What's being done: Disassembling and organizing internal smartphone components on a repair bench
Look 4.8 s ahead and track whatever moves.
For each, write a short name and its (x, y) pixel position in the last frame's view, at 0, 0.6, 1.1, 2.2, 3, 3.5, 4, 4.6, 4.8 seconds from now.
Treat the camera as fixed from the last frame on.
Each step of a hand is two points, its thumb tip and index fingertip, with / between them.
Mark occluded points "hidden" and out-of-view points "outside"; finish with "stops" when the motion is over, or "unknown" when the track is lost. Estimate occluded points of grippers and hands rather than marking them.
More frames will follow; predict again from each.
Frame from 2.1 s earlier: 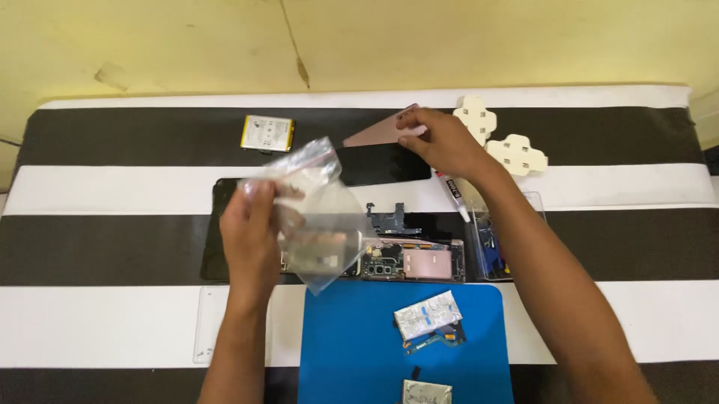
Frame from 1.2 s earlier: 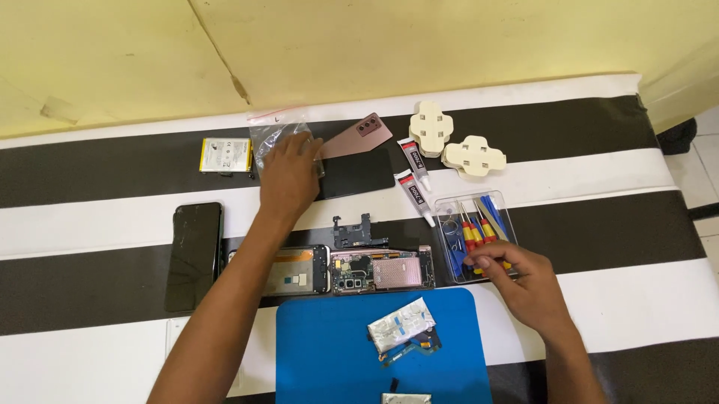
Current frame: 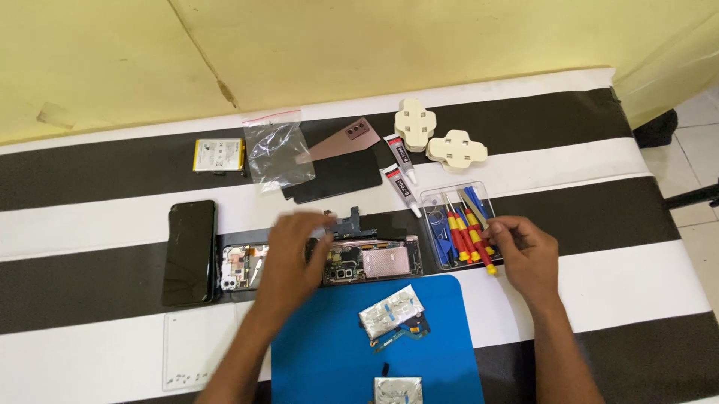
long silver battery with black-striped back: (391, 311) (391, 311) (389, 313) (362, 308) (367, 320) (373, 303) (373, 304) (357, 321) (348, 339)
left hand: (328, 238)/(336, 223) (324, 288)/(338, 282) (355, 317)/(359, 303) (355, 308)/(348, 319) (359, 312)/(357, 322) (348, 304)/(352, 315) (347, 311)/(344, 319) (336, 326)/(330, 333) (319, 324)/(323, 303)
right hand: (495, 226)/(488, 223) (468, 269)/(463, 261) (414, 323)/(394, 301) (390, 300)/(381, 301) (379, 309)/(374, 314) (398, 297)/(396, 304) (397, 294)/(391, 284) (382, 308)/(373, 295) (377, 326)/(366, 313)

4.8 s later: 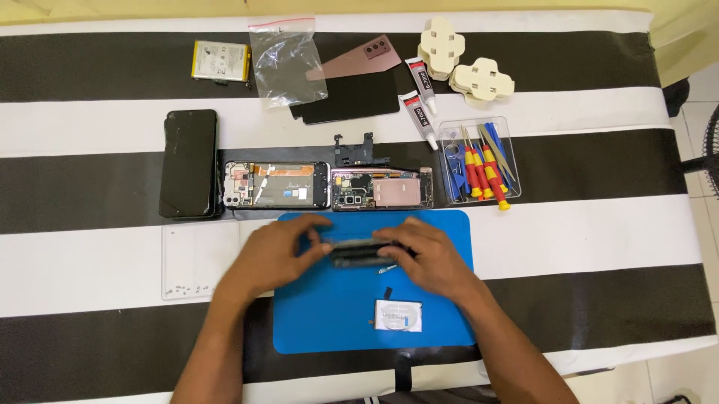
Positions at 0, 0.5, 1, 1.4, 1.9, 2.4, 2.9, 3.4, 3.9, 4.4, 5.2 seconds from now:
long silver battery with black-striped back: (362, 251) (334, 289) (334, 292) stops
black L-shaped speaker module: (408, 247) (408, 247) (408, 247) (408, 247) (408, 247) (408, 247) (408, 247) (408, 247) (424, 246) (413, 218) (396, 224)
left hand: (326, 243)/(330, 226) (340, 259)/(343, 245) (337, 283)/(347, 270) (344, 271)/(347, 262) (328, 231)/(331, 226) (288, 199)/(293, 198) (327, 216)/(331, 215) (383, 245)/(386, 230) (390, 251)/(385, 248) (372, 232)/(370, 232) (378, 229)/(380, 223)
right hand: (384, 250)/(374, 237) (372, 274)/(365, 253) (401, 340)/(395, 304) (403, 324)/(400, 306) (382, 300)/(388, 290) (416, 271)/(412, 266) (437, 214)/(440, 209) (436, 212)/(435, 209) (435, 211)/(436, 208) (436, 212)/(437, 210) (414, 231)/(417, 225)

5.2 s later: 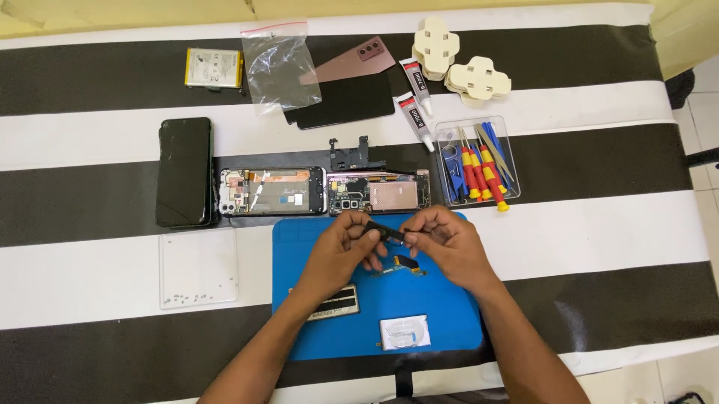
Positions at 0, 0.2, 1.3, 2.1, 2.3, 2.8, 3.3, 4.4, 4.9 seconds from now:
black L-shaped speaker module: (386, 232) (385, 231) (377, 230) (380, 231) (380, 232) (380, 234) (380, 233) (385, 240) (403, 255)
left hand: (375, 233)/(377, 227) (373, 233)/(374, 230) (373, 231)/(381, 222) (371, 230)/(388, 224) (372, 231)/(387, 224) (374, 235)/(387, 228) (373, 234)/(387, 227) (380, 241)/(380, 240) (382, 250)/(384, 246)
right hand: (412, 234)/(414, 229) (410, 236)/(414, 229) (410, 230)/(406, 227) (404, 233)/(401, 220) (404, 234)/(399, 217) (404, 233)/(401, 212) (414, 223)/(403, 219) (406, 241)/(395, 233) (422, 247)/(415, 249)

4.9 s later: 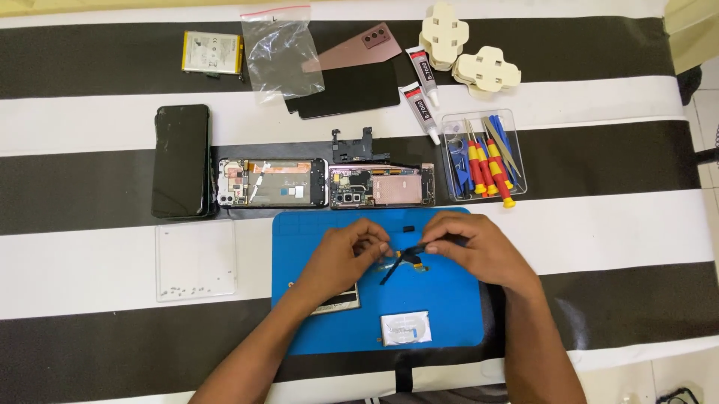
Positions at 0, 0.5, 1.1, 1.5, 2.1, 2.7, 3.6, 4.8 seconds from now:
small silver battery: (406, 328) (406, 328) (406, 328) (406, 328) (406, 328) (406, 328) (406, 328) (481, 288)
black L-shaped speaker module: (411, 252) (426, 277) (410, 256) (401, 244) (393, 235) (396, 238) (364, 211) (315, 274)
left hand: (385, 245)/(387, 240) (390, 243)/(398, 250) (399, 261)/(410, 260) (389, 249)/(397, 250) (377, 242)/(383, 249) (382, 239)/(389, 243) (333, 217)/(343, 201) (346, 312)/(346, 285)
right hand: (427, 243)/(420, 244) (442, 268)/(441, 268) (422, 257)/(405, 243) (414, 251)/(409, 250) (423, 239)/(412, 237) (408, 252)/(406, 254) (430, 271)/(421, 257) (477, 309)/(477, 273)

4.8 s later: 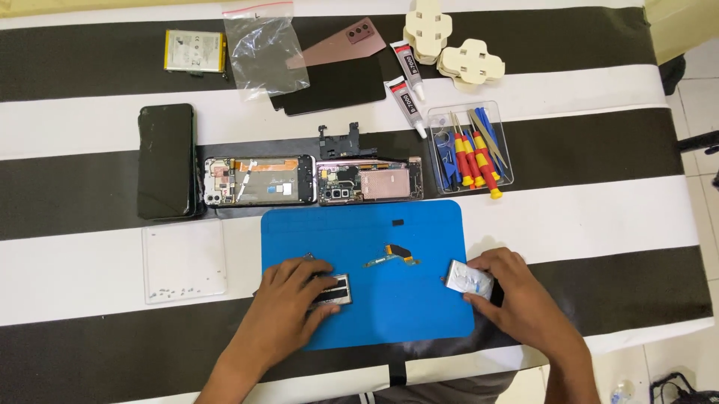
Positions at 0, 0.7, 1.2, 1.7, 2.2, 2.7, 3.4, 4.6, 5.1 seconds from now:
small silver battery: (470, 279) (481, 256) stops
short black flex cable with gold ends: (399, 251) (403, 253) (338, 235) stops
thin green flex cable: (390, 257) (390, 257) (390, 257) (393, 257) (394, 258) (395, 260) hidden (330, 256) (331, 256)
left hand: (337, 308)/(337, 281) (391, 250)/(392, 242) (334, 241)/(335, 232) (370, 267)/(363, 255) (370, 262)/(365, 262) (382, 264)/(378, 255) (328, 243)/(334, 227) (301, 258)/(320, 248) (319, 242)/(331, 233)
right hand: (467, 301)/(466, 265) (477, 276)/(482, 241) (444, 275)/(443, 256) (425, 261)/(424, 258) (416, 270)/(414, 263) (416, 266)/(417, 253) (405, 292)/(408, 270) (437, 217)/(440, 217) (442, 219)/(439, 216)

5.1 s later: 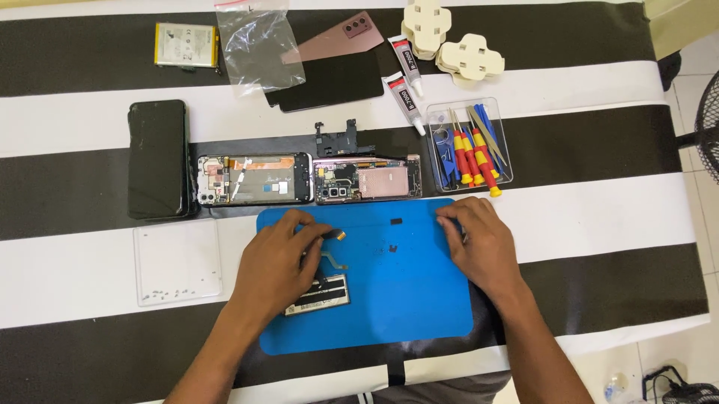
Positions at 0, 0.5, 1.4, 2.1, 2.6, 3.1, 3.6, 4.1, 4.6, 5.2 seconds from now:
tiny black rectangular piece: (395, 221) (395, 221) (388, 225) (349, 240) stops
left hand: (316, 243)/(328, 233) (345, 241)/(355, 236) (303, 219)/(318, 212) (309, 223)/(321, 215) stops
right hand: (441, 218)/(438, 215) (413, 249)/(409, 243) (391, 229)/(389, 225) (416, 243)/(408, 238) (420, 248)/(415, 241) (411, 243)/(404, 232) (414, 238)/(415, 240) (439, 213)/(438, 213) (436, 229)/(432, 223) (397, 264)/(401, 263)

